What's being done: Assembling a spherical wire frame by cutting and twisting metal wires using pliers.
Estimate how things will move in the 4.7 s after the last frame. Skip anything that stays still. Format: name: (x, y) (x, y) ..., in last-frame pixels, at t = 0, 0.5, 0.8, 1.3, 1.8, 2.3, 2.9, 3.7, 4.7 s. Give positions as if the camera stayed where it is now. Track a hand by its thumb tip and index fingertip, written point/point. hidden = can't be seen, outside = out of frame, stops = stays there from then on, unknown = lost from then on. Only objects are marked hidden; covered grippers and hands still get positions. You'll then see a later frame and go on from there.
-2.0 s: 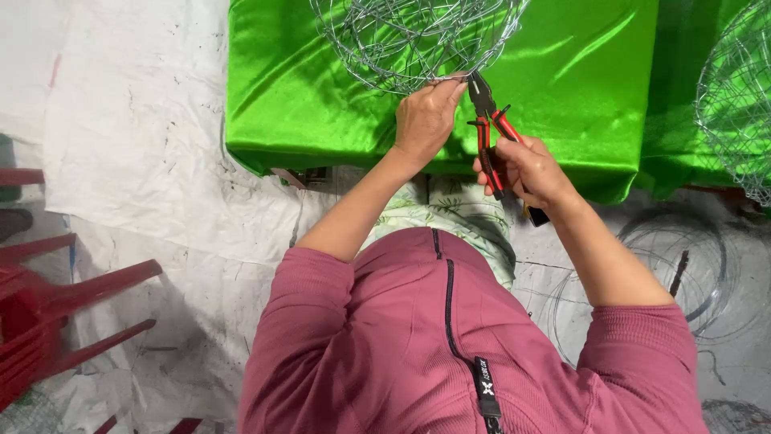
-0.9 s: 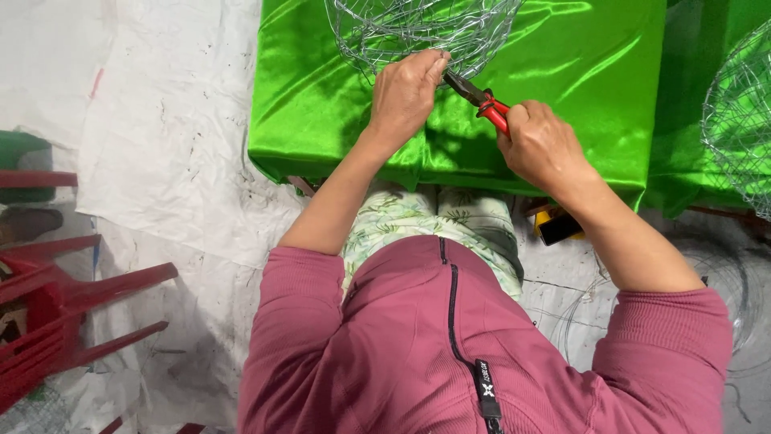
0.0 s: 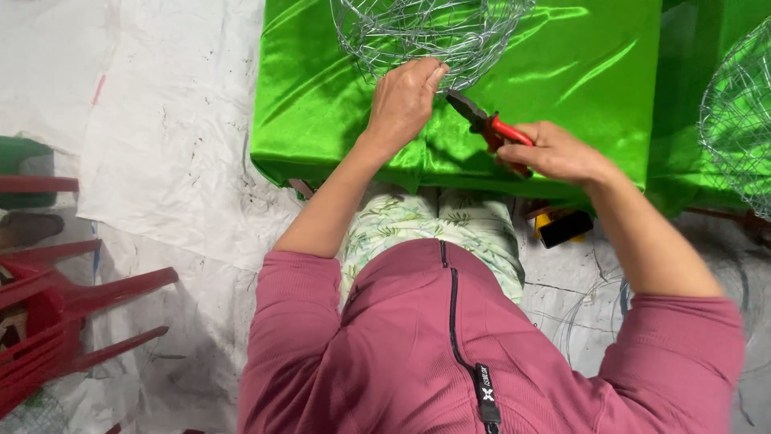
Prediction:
red and black pliers: (485, 124) (473, 115) (463, 95) (460, 84) (466, 83) (475, 84) (478, 96) (467, 91) (505, 55)
spherical silver wire frame: (430, 29) (416, 19) (409, 2) (409, 2) (411, 3) (416, 2) (417, 3) (409, 3) outside
left hand: (441, 70)/(436, 86) (423, 43)/(434, 53) (415, 15)/(426, 28) (416, 16)/(427, 32) (424, 17)/(418, 45) (440, 20)/(436, 46) (429, 26)/(422, 50) (412, 52)/(413, 44) outside/(451, 9)
right hand: (502, 152)/(508, 164) (487, 151)/(493, 155) (474, 133)/(486, 137) (470, 121)/(483, 125) (470, 115)/(474, 123) (490, 109)/(499, 116) (488, 137)/(496, 140) (488, 122)/(482, 127) (515, 92)/(527, 102)

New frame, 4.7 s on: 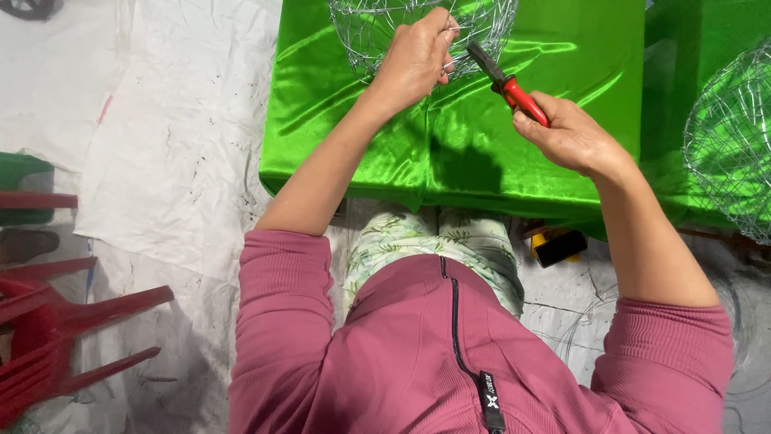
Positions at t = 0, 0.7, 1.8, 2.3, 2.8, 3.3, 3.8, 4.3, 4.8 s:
red and black pliers: (505, 86) (507, 79) (523, 88) (523, 85) (527, 86) (530, 93) (531, 115) (502, 100) (464, 111)
spherical silver wire frame: (424, 18) (428, 17) (433, 8) (436, 8) (438, 17) (436, 27) (427, 20) (416, 23) (416, 37)
left hand: (450, 35)/(456, 45) (467, 30)/(468, 39) (478, 26)/(474, 51) (484, 29)/(479, 51) (487, 35)/(487, 55) (498, 48)/(494, 65) (465, 57)/(461, 72) (434, 66)/(436, 58) (419, 88)/(407, 98)
right hand: (515, 119)/(526, 128) (516, 114)/(535, 124) (530, 123)/(552, 133) (530, 120)/(548, 128) (529, 125)/(547, 90) (565, 110)/(567, 79) (544, 152)/(543, 125) (509, 128)/(496, 113) (480, 133)/(461, 121)

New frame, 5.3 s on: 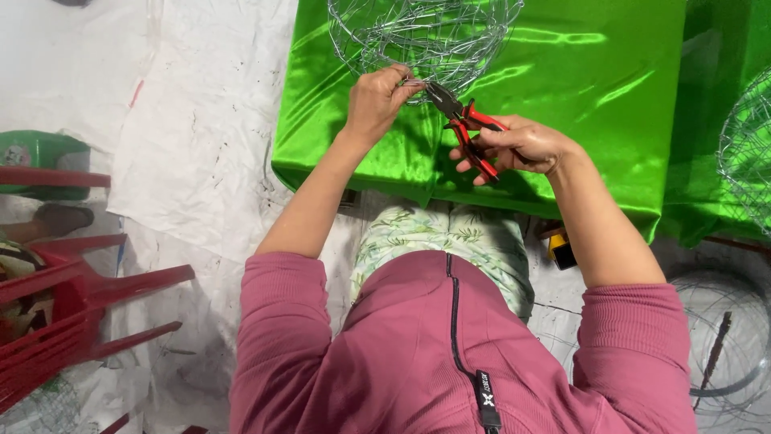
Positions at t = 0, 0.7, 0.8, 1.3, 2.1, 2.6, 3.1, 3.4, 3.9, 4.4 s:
red and black pliers: (461, 118) (458, 119) (457, 117) (453, 121) (454, 121) (469, 119) (476, 120) (478, 118) (480, 133) (475, 141)
left hand: (424, 86)/(412, 85) (420, 89)/(413, 98) (422, 89)/(409, 102) (415, 96)/(415, 106) (430, 68)/(407, 92) (436, 68)/(412, 91) (435, 71)/(416, 95) (446, 92)/(429, 64) (468, 98)/(455, 93) (467, 103)/(461, 99)
right hand: (482, 137)/(456, 129) (473, 139)/(454, 131) (472, 136)/(456, 129) (460, 145)/(463, 152) (445, 149)/(458, 127) (469, 149)/(482, 117) (487, 141)/(495, 114) (476, 150)/(486, 117) (468, 161)/(476, 131) (466, 172)/(465, 142)

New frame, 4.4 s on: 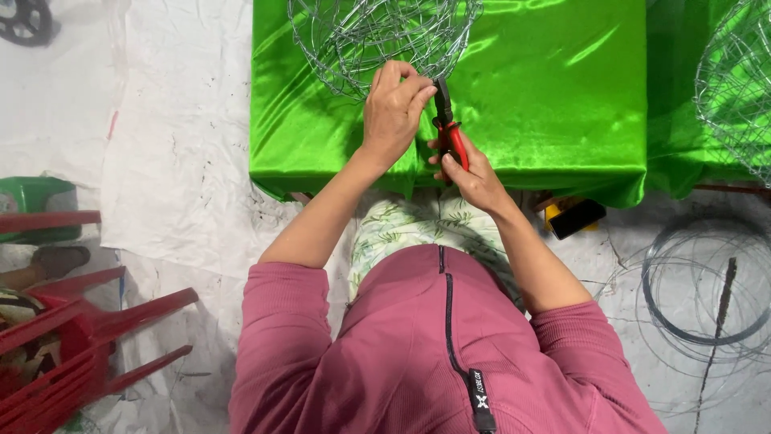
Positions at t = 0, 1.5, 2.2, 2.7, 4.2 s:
red and black pliers: (447, 125) (456, 117) (483, 104) (502, 98) (495, 113)
left hand: (433, 88)/(426, 85) (429, 76)/(409, 74) (415, 66)/(412, 75) (420, 65)/(424, 74) (437, 66)/(439, 71)
right hand: (443, 157)/(439, 127) (453, 162)/(449, 127) (492, 152)/(498, 99) (524, 94)/(527, 78) (503, 158)/(508, 100)

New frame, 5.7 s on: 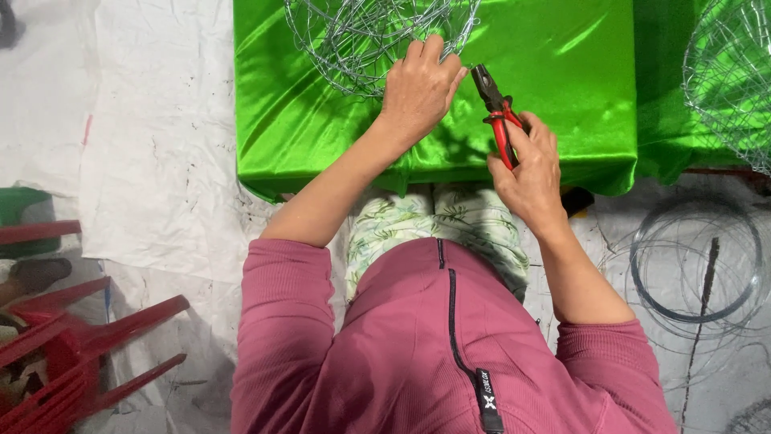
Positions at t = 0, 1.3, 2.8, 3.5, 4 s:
red and black pliers: (499, 111) (493, 104) (478, 112) (501, 91) hidden
spherical silver wire frame: (381, 25) (379, 26) (370, 22) (381, 29) outside
left hand: (463, 71)/(442, 73) (458, 64)/(440, 74) (425, 64)/(419, 62) (372, 61)/(381, 63) (394, 26)/(390, 14)
right hand: (496, 160)/(495, 121) (483, 140)/(508, 107) (476, 145)/(470, 119) (503, 116)/(517, 79) (454, 11)/outside

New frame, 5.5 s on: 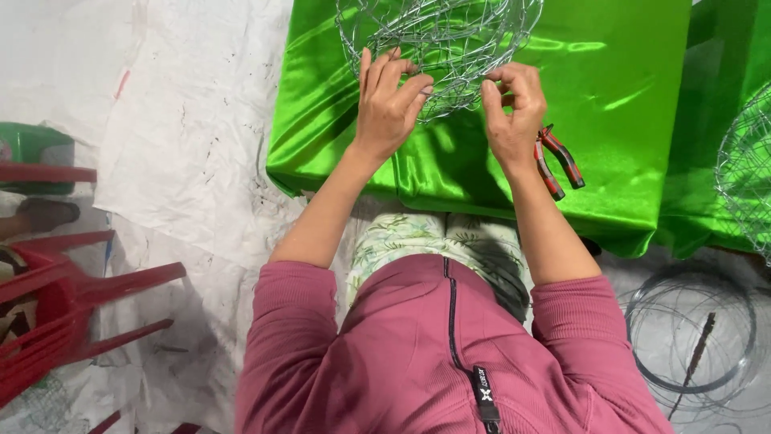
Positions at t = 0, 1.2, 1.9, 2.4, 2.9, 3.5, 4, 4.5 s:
spherical silver wire frame: (438, 39) (416, 28) (422, 28) (422, 28) (421, 29) (422, 34) stops
left hand: (429, 87)/(429, 80) (407, 62)/(398, 65) (394, 62)/(383, 58) (392, 57)/(401, 54) (384, 62)/(403, 63) (411, 87)/(418, 72) (405, 78)/(424, 82) (389, 75)/(395, 83)
right hand: (489, 81)/(488, 81) (419, 32)/(449, 51) (441, 18)/(462, 44) (435, 19)/(458, 44) (444, 18)/(468, 46) (454, 23)/(478, 47) (460, 28)/(481, 55) (462, 32)/(481, 56)

